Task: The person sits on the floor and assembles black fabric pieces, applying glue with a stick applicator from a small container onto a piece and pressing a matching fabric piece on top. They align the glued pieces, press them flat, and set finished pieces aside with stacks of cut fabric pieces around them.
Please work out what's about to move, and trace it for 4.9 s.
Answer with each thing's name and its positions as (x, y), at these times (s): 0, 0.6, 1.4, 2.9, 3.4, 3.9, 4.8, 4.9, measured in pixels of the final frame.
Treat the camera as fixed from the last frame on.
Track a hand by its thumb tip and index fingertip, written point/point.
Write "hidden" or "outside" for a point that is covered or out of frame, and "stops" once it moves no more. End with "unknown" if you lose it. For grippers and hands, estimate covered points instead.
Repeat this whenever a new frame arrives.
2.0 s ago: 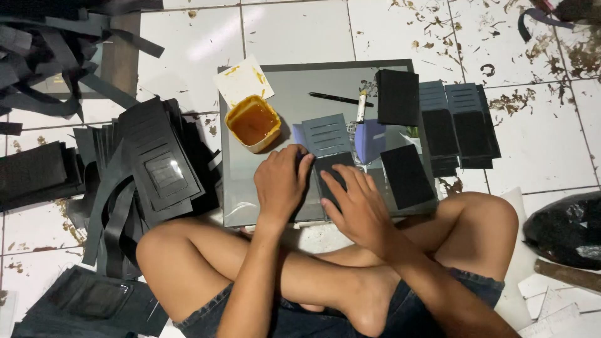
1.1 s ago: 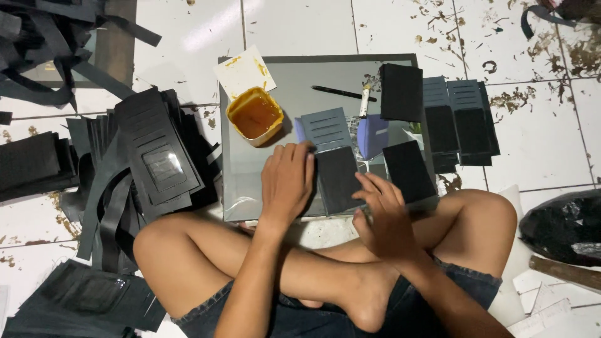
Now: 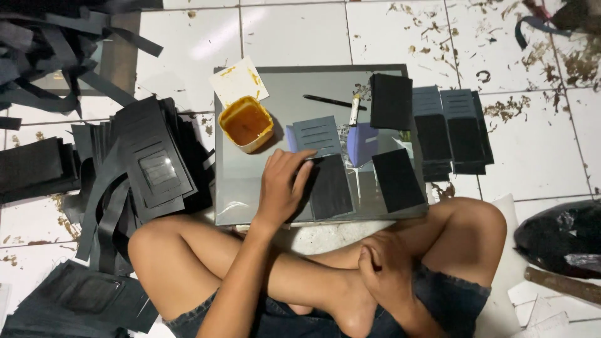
slotted gray panel with black fabric patch: (323, 167) (323, 167) (329, 211) (347, 213) (349, 213) (345, 213) (341, 220) (343, 223)
left hand: (311, 165)/(314, 153) (305, 235)/(298, 252) (314, 221)/(325, 207) (347, 220)/(349, 220) (348, 224)/(348, 219) (336, 220)/(341, 217) (330, 216)/(330, 203) (329, 217)/(330, 204)
right hand: (361, 251)/(362, 243) (335, 229)/(339, 201) (367, 268)/(364, 244) (347, 220)/(349, 210) (355, 222)/(351, 210) (370, 212)/(362, 207) (360, 214)/(358, 213) (365, 210)/(358, 215)

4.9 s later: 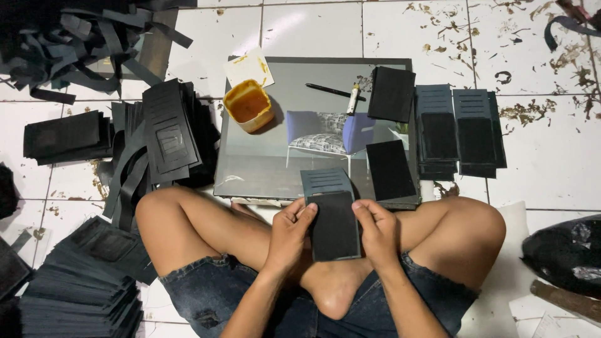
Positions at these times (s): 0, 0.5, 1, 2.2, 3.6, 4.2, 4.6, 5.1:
slotted gray panel with black fabric patch: (332, 214) (332, 213) (334, 211) (507, 190) (484, 134) stops
left hand: (316, 205)/(320, 194) (313, 205)/(318, 193) (307, 211)/(312, 195) (357, 212)/(363, 224) (296, 214)/(296, 234) (267, 165)/(262, 182) (128, 173)/(149, 174) (103, 180)/(113, 176)
right hand: (355, 204)/(348, 209) (363, 202)/(350, 202) (355, 215)/(353, 206) (561, 203)/(555, 178) (381, 215)/(377, 206) (311, 185)/(309, 173) (183, 174)/(176, 163) (152, 173)/(146, 160)

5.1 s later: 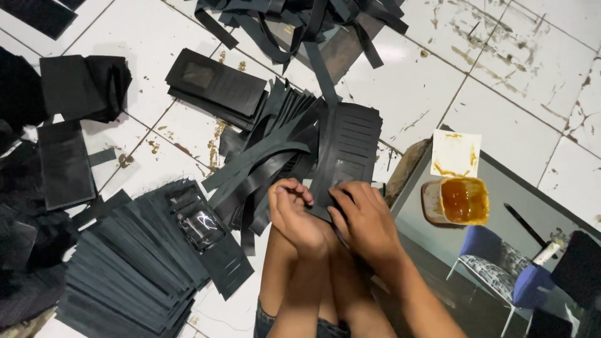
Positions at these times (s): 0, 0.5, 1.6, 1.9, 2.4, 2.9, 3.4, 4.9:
slotted dark panel with clear window: (348, 160) (347, 161) (532, 335) (497, 288) (478, 276) stops
white glue applicator stick: (547, 253) (547, 253) (547, 253) (547, 253) (547, 253) (515, 243) (488, 243) (453, 247)
left hand: (280, 185)/(294, 188) (281, 182)/(296, 181) (368, 226)/(373, 218) (425, 274)/(426, 252) (441, 286)/(466, 256) (443, 291)/(455, 255) (447, 286)/(460, 256) (445, 288)/(459, 258)
right hand: (328, 204)/(330, 189) (335, 198)/(333, 193) outside outside (463, 325)/(478, 310) (510, 247)/(531, 246) (518, 251)/(511, 245) (480, 243)/(474, 243)

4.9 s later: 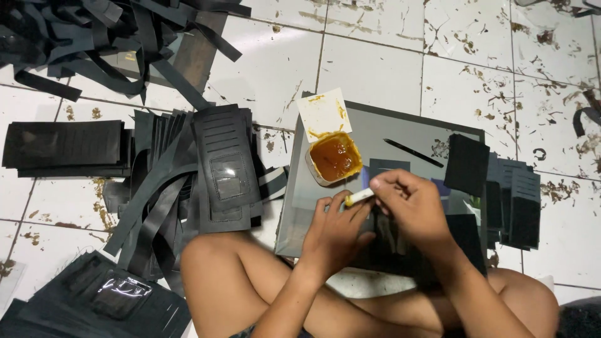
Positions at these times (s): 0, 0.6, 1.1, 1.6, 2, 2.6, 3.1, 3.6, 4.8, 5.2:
white glue applicator stick: (363, 195) (391, 193) (435, 216) (428, 209) (397, 203) (387, 219) (391, 261) (408, 280) (355, 173) (424, 201)
left hand: (372, 234)/(372, 203) (374, 242)/(375, 202) (370, 235)/(373, 199) (368, 234)/(369, 198) (368, 234)/(368, 196) (354, 224)/(367, 195) (354, 229)/(364, 195) (360, 225)/(364, 197) (363, 214)/(357, 206) (359, 215)/(366, 197)
right hand: (377, 184)/(374, 186) (401, 185)/(396, 186) (431, 226)/(435, 217) (415, 216)/(416, 213) (384, 213)/(385, 208) (376, 227)/(376, 223) (379, 276)/(378, 261) (409, 284)/(407, 275) (353, 176)/(353, 172) (431, 204)/(429, 199)

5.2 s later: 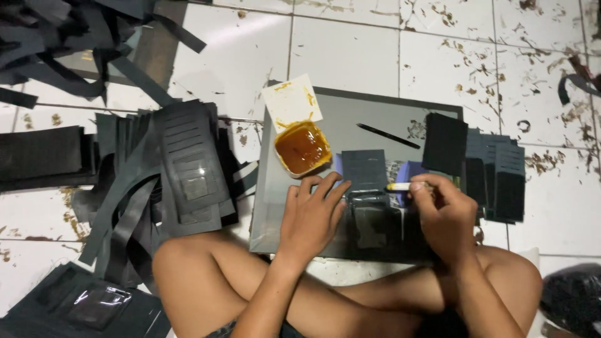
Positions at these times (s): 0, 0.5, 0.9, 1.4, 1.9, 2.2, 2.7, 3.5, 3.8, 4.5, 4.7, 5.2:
white glue applicator stick: (404, 187) (396, 200) (397, 239) (397, 256) (373, 261) (357, 275) (350, 178) (350, 183) (415, 240) (365, 263) (384, 262) (385, 261)
left hand: (343, 204)/(350, 184) (344, 207)/(349, 183) (346, 208)/(349, 185) (347, 208)/(348, 183) (345, 208)/(347, 183) (347, 209)/(348, 183) (351, 215)/(351, 194) (350, 212)/(350, 196) (349, 210)/(351, 185) stops
right hand: (417, 187)/(415, 182) (398, 201)/(396, 197) (399, 239)/(399, 235) (397, 269)/(397, 257) (370, 274)/(371, 268) (359, 289)/(364, 281) (352, 178)/(357, 172) (352, 178)/(352, 172) (433, 242)/(435, 240) (368, 271)/(367, 269) (389, 272)/(394, 263) (389, 262)/(389, 259)

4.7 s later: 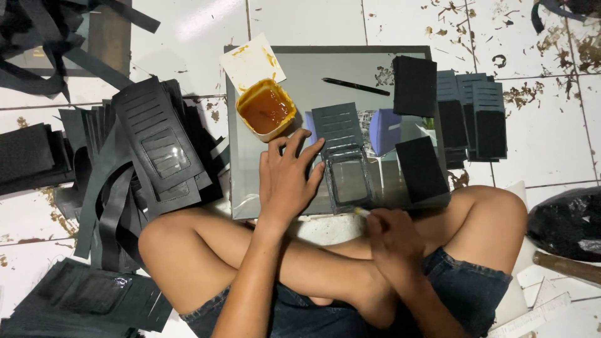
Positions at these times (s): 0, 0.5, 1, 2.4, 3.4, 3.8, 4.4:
white glue applicator stick: (365, 214) (364, 210) (357, 207) (349, 223) (359, 212) (367, 212) (362, 212)
right hand: (371, 222)/(375, 213) (367, 211)/(367, 208) (358, 208)/(357, 206) (355, 230)/(357, 221) (362, 222)/(364, 215) (373, 222)/(376, 214) (364, 222)/(367, 214)

